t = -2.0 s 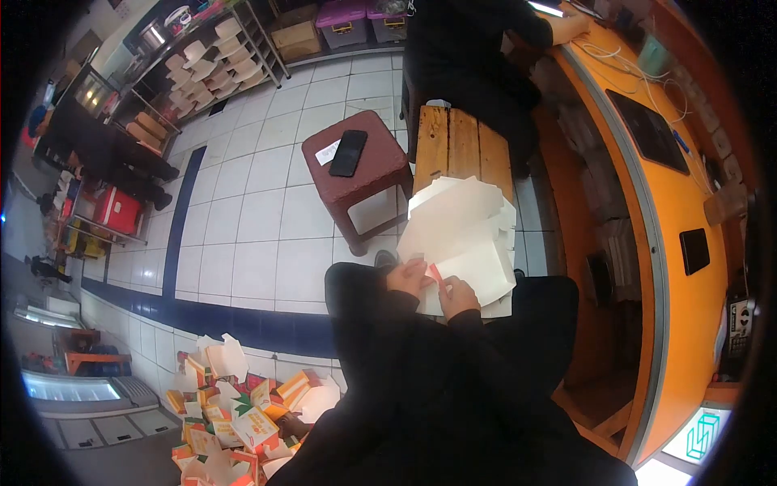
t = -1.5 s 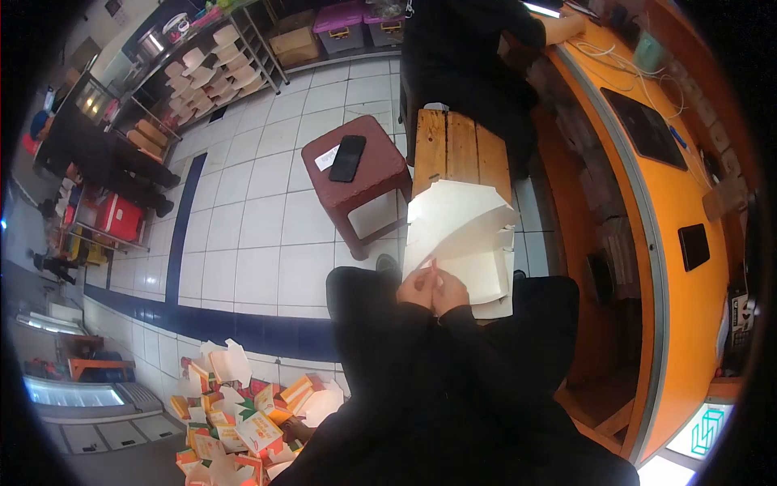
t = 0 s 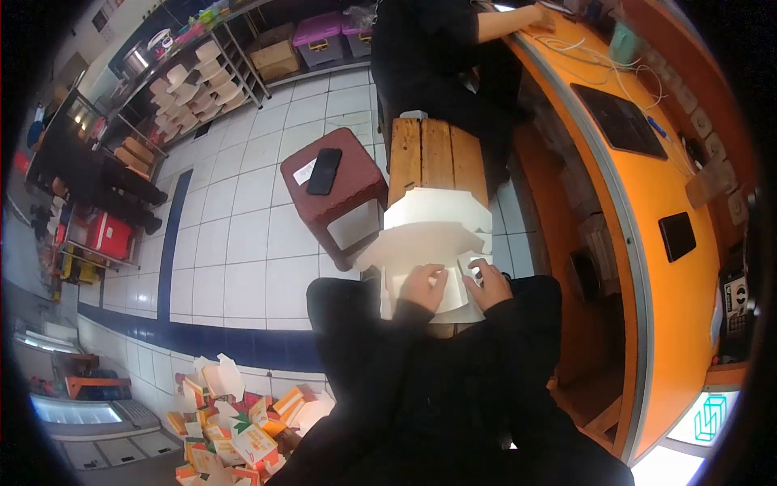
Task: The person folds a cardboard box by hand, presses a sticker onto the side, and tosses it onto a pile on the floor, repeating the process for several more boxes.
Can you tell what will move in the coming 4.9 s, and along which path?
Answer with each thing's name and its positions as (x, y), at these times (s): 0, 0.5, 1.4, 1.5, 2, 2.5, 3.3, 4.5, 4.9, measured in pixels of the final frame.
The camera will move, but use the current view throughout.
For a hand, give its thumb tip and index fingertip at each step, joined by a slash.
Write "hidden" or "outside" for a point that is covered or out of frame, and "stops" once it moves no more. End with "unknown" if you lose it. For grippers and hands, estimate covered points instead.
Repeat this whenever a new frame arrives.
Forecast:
white and orange cardboard box: (437, 208) (437, 208) (437, 208) (437, 208) (438, 256) stops
left hand: (443, 270)/(439, 265) (393, 311)/(391, 307) (303, 314)/(287, 303) (354, 282)/(336, 269) (400, 287)/(383, 271) (416, 297)/(416, 273) (413, 294)/(420, 274) (475, 286)/(475, 277) (419, 262)/(415, 248)
right hand: (466, 276)/(472, 266) (455, 297)/(455, 289) (477, 284)/(492, 268) (482, 285)/(499, 268) (481, 288)/(496, 268) (462, 294)/(467, 274) (481, 299)/(468, 281) (481, 293)/(483, 289) (486, 289)/(488, 287)

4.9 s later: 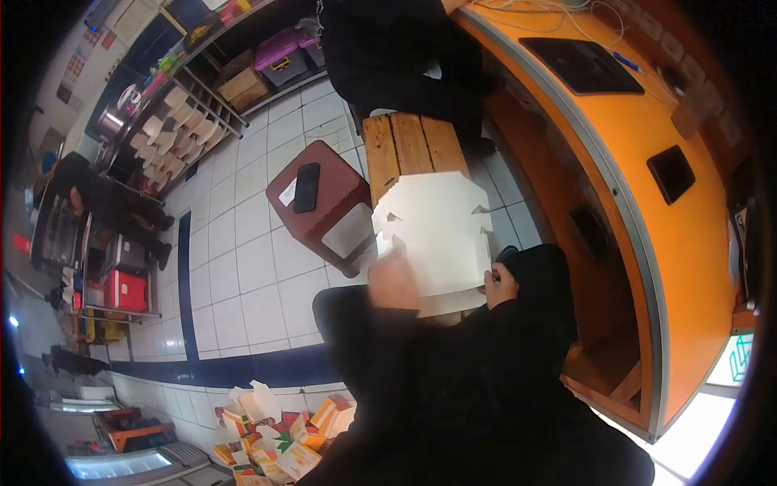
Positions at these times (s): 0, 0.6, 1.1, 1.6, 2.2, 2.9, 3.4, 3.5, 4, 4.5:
white and orange cardboard box: (435, 239) (413, 253) (418, 249) (398, 241) (411, 239) (419, 250) (431, 253) (427, 249) (416, 252) (414, 250)
left hand: (404, 259)/(397, 246) (404, 280)/(411, 268) (415, 278)/(409, 265) (407, 270)/(399, 259) (415, 273)/(413, 267) (385, 272)/(388, 273) (397, 273)/(392, 278) (397, 274)/(391, 280) (449, 267)/(434, 268) (448, 248)/(449, 256)
right hand: (485, 270)/(487, 267) (481, 270)/(482, 264) (481, 269)/(483, 262) (420, 313)/(423, 305) (424, 293)/(431, 293) (410, 296)/(411, 287) (401, 288)/(400, 269) (412, 278)/(412, 256) (460, 224)/(466, 229) (452, 234)/(457, 237)

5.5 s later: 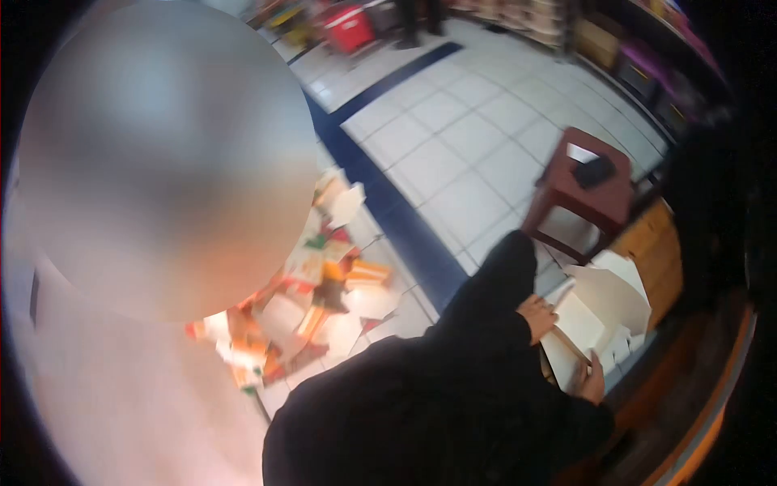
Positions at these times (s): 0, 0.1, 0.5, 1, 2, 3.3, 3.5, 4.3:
white and orange cardboard box: (590, 316) (589, 287) (167, 214) hidden hidden hidden hidden hidden
white and orange cardboard box: (620, 267) (620, 267) (620, 267) (620, 267) (581, 314) (582, 311) (582, 311) (588, 306)
left hand: (547, 326)/(547, 320) (541, 299)/(538, 294) (226, 225)/(197, 222) (568, 281)/(565, 260) (571, 311)/(578, 286) (559, 320)/(578, 315) (591, 332)/(601, 320) (604, 353)/(601, 350)
right hand: (584, 361)/(593, 348) (588, 359)/(609, 341) (592, 352)/(615, 336) (588, 371)/(607, 374) (595, 378)/(596, 386) (578, 374)/(595, 356) (580, 378)/(595, 359) (595, 377)/(602, 375)

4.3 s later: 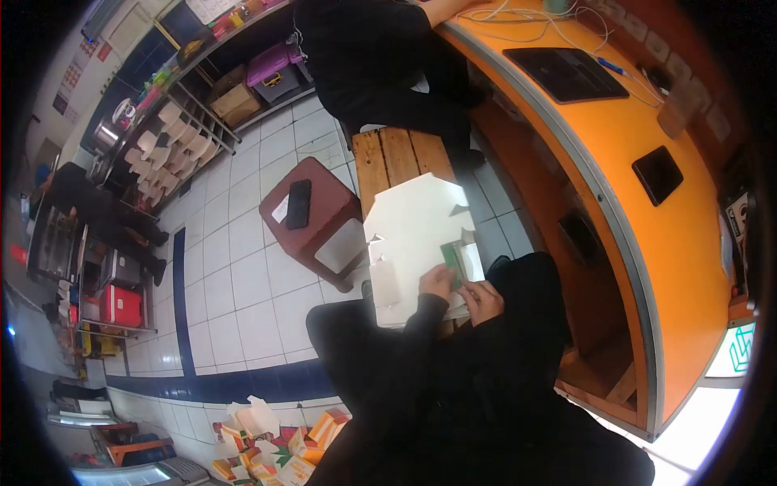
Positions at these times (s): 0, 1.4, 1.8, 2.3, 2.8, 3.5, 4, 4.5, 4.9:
white and orange cardboard box: (420, 249) (393, 258) (395, 249) (409, 256) (416, 260) (419, 265) (398, 263) (406, 271) (410, 276)
left hand: (450, 265)/(450, 263) (394, 279)/(391, 276) (398, 277)/(394, 273) (380, 274)/(393, 275) (380, 282)/(382, 282) (385, 289)/(381, 290) (439, 273)/(427, 273) (431, 266)/(440, 276) (426, 265)/(432, 272)
right hand: (463, 288)/(465, 278) (439, 301)/(442, 280) (420, 307)/(426, 308) (418, 304)/(425, 301) (408, 306)/(408, 297) (437, 256)/(444, 236) (439, 242)/(446, 244) (438, 260)/(444, 262) (446, 273)/(452, 269)

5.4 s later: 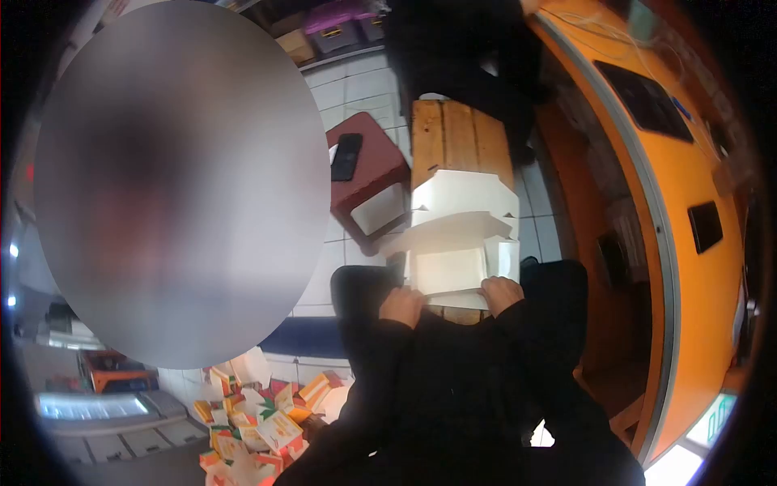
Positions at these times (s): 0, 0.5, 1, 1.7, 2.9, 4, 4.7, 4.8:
white and orange cardboard box: (447, 255) (164, 438) hidden hidden hidden hidden hidden hidden
white and orange cardboard box: (465, 194) (465, 194) (465, 194) (459, 242) (462, 236) (466, 230) (463, 224) (451, 227)
left hand: (420, 297)/(421, 297) (200, 437)/(193, 443) (361, 291)/(344, 275) (418, 267)/(400, 250) (432, 280)/(433, 255) (494, 260)/(491, 254) (407, 244)/(406, 239) (418, 250)/(424, 245)
right hand: (482, 293)/(488, 293) (476, 274)/(481, 239) (502, 265)/(521, 246) (508, 261)/(517, 249) (500, 277)/(493, 257) (500, 278)/(502, 271) (510, 268)/(513, 262) (508, 269)/(510, 262)

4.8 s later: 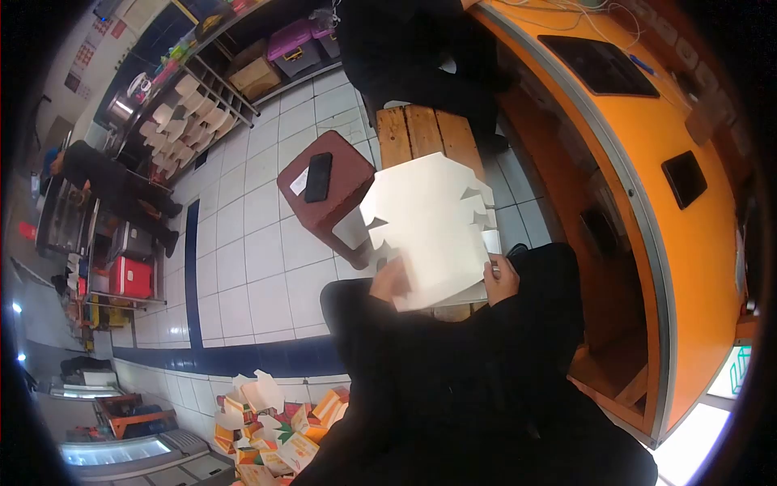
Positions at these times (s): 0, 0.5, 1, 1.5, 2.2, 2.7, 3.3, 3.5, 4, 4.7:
white and orange cardboard box: (425, 230) (414, 236) (410, 229) (435, 234) (445, 241) (438, 244) (425, 255) (427, 250) (428, 259) (385, 243)
left hand: (397, 257)/(403, 252) (411, 261)/(409, 254) (416, 257)/(409, 245) (410, 251)/(424, 256) (417, 264)/(417, 264) (406, 263)/(400, 263) (469, 262)/(463, 262) (458, 258)/(459, 264) (436, 270)/(434, 260) (377, 294)/(372, 296)
right hand: (488, 261)/(490, 254) (478, 262)/(486, 248) (431, 285)/(439, 285) (434, 280)/(441, 279) (430, 276)/(430, 265) (443, 249)/(449, 234) (471, 235)/(476, 237) (466, 241)/(471, 247) (467, 259)/(473, 245) (463, 288)/(456, 259)

